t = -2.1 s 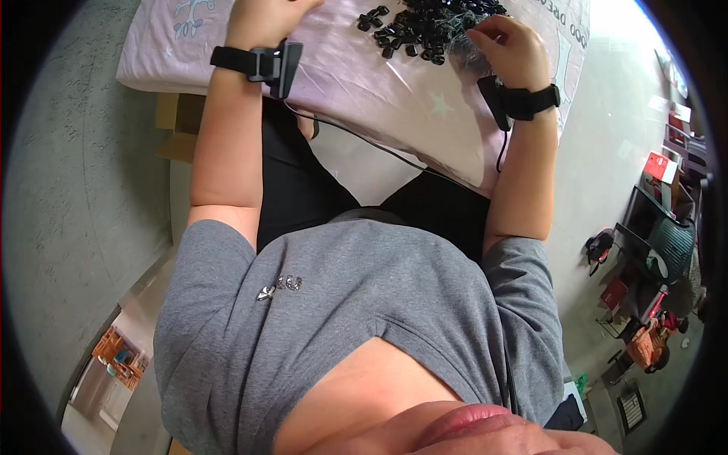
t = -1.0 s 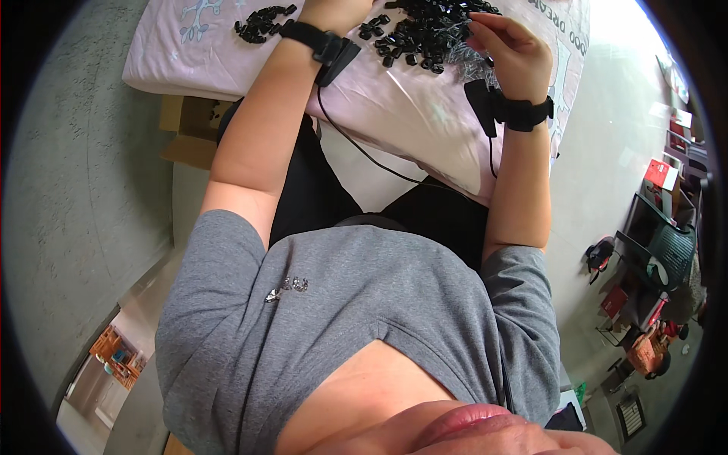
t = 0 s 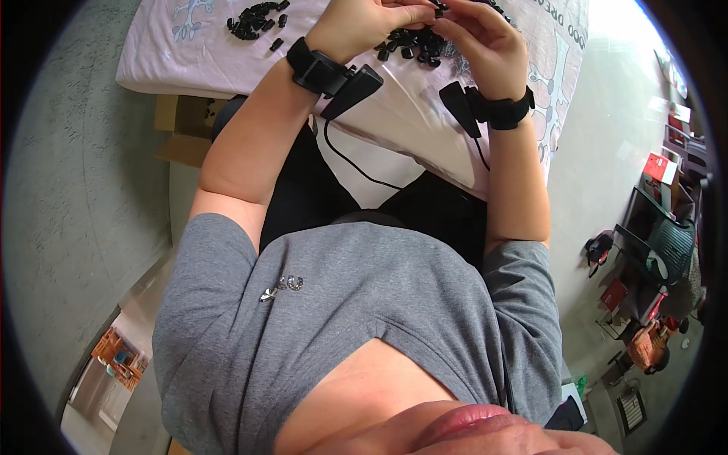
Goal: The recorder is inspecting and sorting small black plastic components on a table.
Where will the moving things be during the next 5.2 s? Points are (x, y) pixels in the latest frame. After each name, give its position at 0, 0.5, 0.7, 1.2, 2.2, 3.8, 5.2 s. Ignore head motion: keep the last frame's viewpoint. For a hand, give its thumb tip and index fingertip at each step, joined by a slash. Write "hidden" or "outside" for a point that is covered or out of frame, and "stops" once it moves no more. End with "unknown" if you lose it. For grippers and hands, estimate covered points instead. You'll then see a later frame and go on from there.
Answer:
small black plastic piece: hidden hidden hidden (401, 3) (430, 10) (442, 30) hidden
left hand: (423, 11)/outside (360, 25)/(350, 14) (386, 28)/(379, 11) (389, 3)/outside (414, 7)/outside (425, 43)/(430, 33) outside
right hand: (441, 21)/(439, 12) (453, 11)/(455, 9) (455, 13)/(453, 6) (447, 20)/(445, 13) (444, 24)/(437, 12) (416, 38)/(417, 5) (469, 29)/(468, 23)

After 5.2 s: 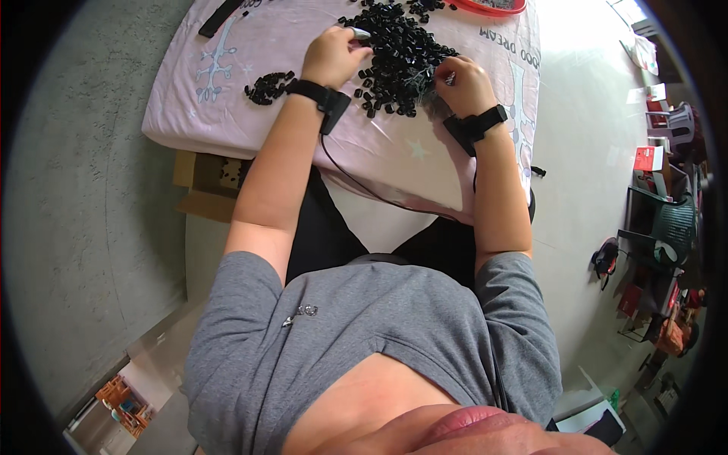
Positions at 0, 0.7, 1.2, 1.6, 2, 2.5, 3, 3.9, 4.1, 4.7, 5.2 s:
small black plastic piece: hidden hidden hidden hidden hidden hidden (414, 67) (415, 73) (414, 68) (446, 48) (428, 59)
left hand: (365, 50)/(356, 41) (342, 44)/(334, 38) (344, 48)/(342, 44) (327, 26)/(325, 43) (356, 43)/(354, 38) (359, 54)/(362, 47) (395, 67)/(407, 62) (404, 72)/(412, 64) (403, 67)/(413, 62) (356, 68)/(351, 65) (367, 74)/(366, 68)
right hand: (439, 79)/(438, 74) (447, 72)/(445, 64) (468, 85)/(462, 76) (456, 83)/(451, 76) (456, 87)/(453, 80) (458, 85)/(452, 78) (441, 75)/(443, 67) (425, 76)/(422, 70) (421, 76)/(419, 64) (450, 56)/(446, 48) (433, 63)/(428, 60)

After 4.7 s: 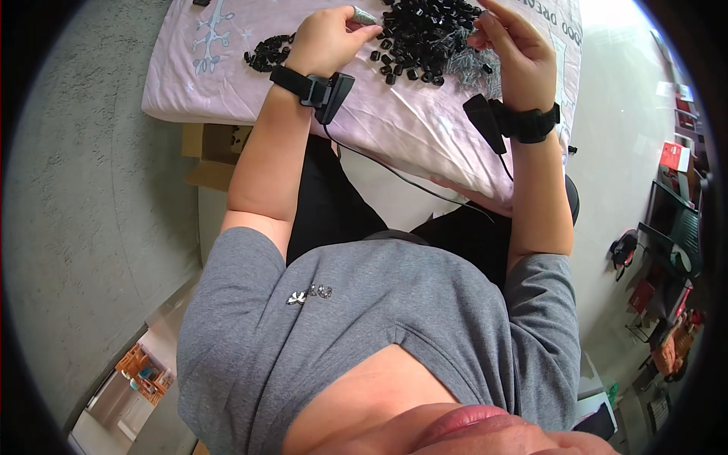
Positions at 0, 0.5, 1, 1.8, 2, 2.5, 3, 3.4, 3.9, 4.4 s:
small black plastic piece: (479, 10) (457, 20) (438, 31) (430, 32) (428, 32) (431, 33) (434, 35) hidden hidden hidden
left hand: (372, 28)/(366, 25) (385, 34)/(383, 28) (411, 32)/(417, 27) (424, 34)/(432, 35) (419, 32)/(434, 38) (429, 40)/(437, 38) (423, 44)/(424, 47) (350, 32)/(345, 23) (367, 36)/(367, 24) (393, 57)/(392, 51)
right hand: (485, 19)/(479, 10) (464, 26)/(458, 21) (448, 38)/(442, 29) (438, 38)/(434, 32) (436, 39)/(430, 31) (436, 38)/(429, 26) (415, 48)/(417, 12) (454, 51)/(455, 33) (486, 51)/(479, 42) (487, 43)/(483, 33)

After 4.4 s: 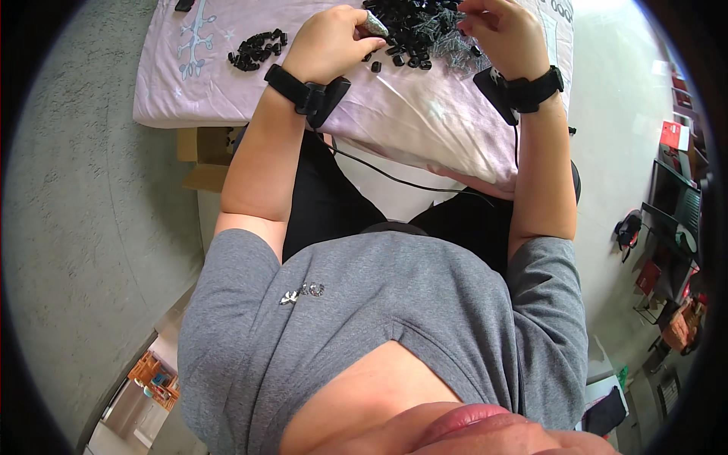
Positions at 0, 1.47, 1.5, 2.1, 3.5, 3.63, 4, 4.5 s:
left hand: (379, 44)/(377, 38) outside outside outside (411, 18)/(415, 12) (413, 19)/(417, 11) (403, 7)/(413, 3) (337, 29)/(329, 20)
right hand: (474, 23)/(469, 13) (478, 12)/(472, 4) (478, 10)/(471, 2) (476, 13)/(466, 4) (434, 26)/(433, 20) (435, 25)/(433, 20) (427, 24)/(426, 15) outside

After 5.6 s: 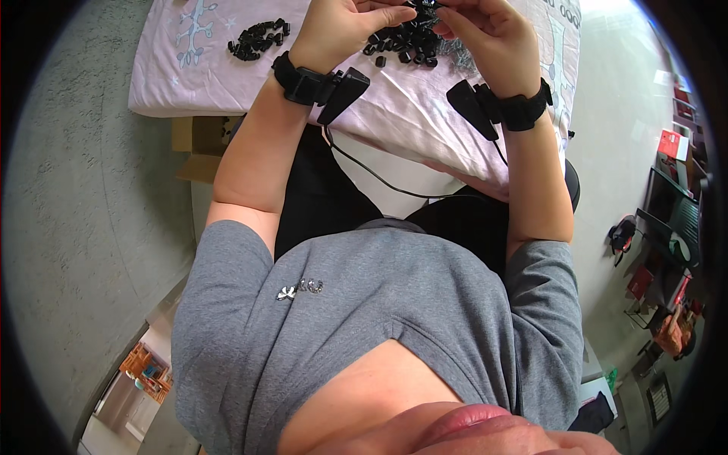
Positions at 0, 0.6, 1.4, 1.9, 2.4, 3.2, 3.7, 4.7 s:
left hand: (403, 11)/outside (408, 8)/(415, 9) (411, 11)/(417, 2) (365, 6)/(359, 2) (320, 5)/outside outside (413, 10)/(424, 6) (379, 35)/(376, 24)
right hand: (440, 14)/(435, 3) (434, 18)/(433, 11) (442, 12)/(433, 1) (429, 20)/outside (483, 33)/(480, 23) (454, 13)/(459, 14) (440, 19)/(443, 16) outside

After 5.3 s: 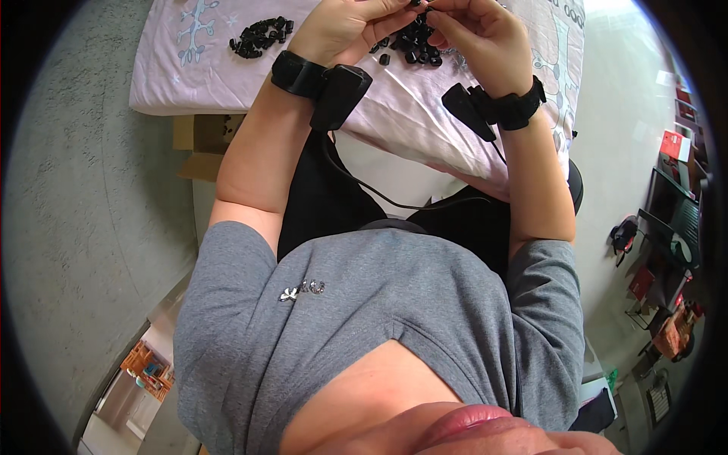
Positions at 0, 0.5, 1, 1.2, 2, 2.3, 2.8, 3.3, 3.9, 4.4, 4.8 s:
small black plastic piece: (428, 6) (431, 5) (425, 6) (430, 4) (435, 5) (438, 3) outside outside (433, 4) outside (435, 7)
left hand: outside (404, 2)/outside (405, 1)/outside (407, 0)/(414, 5) outside/(433, 2) (430, 4)/(447, 11) (442, 16)/(448, 16) outside/(440, 4) (456, 15)/(458, 24) (459, 19)/(437, 23) (461, 25)/(435, 30)
right hand: (431, 18)/(432, 12) (439, 13)/(434, 6) (432, 19)/(430, 11) (436, 17)/(437, 10) (444, 15)/(440, 7) (452, 11)/(443, 1) (432, 23)/outside (455, 9)/outside (446, 19)/outside (447, 20)/outside (444, 17)/outside

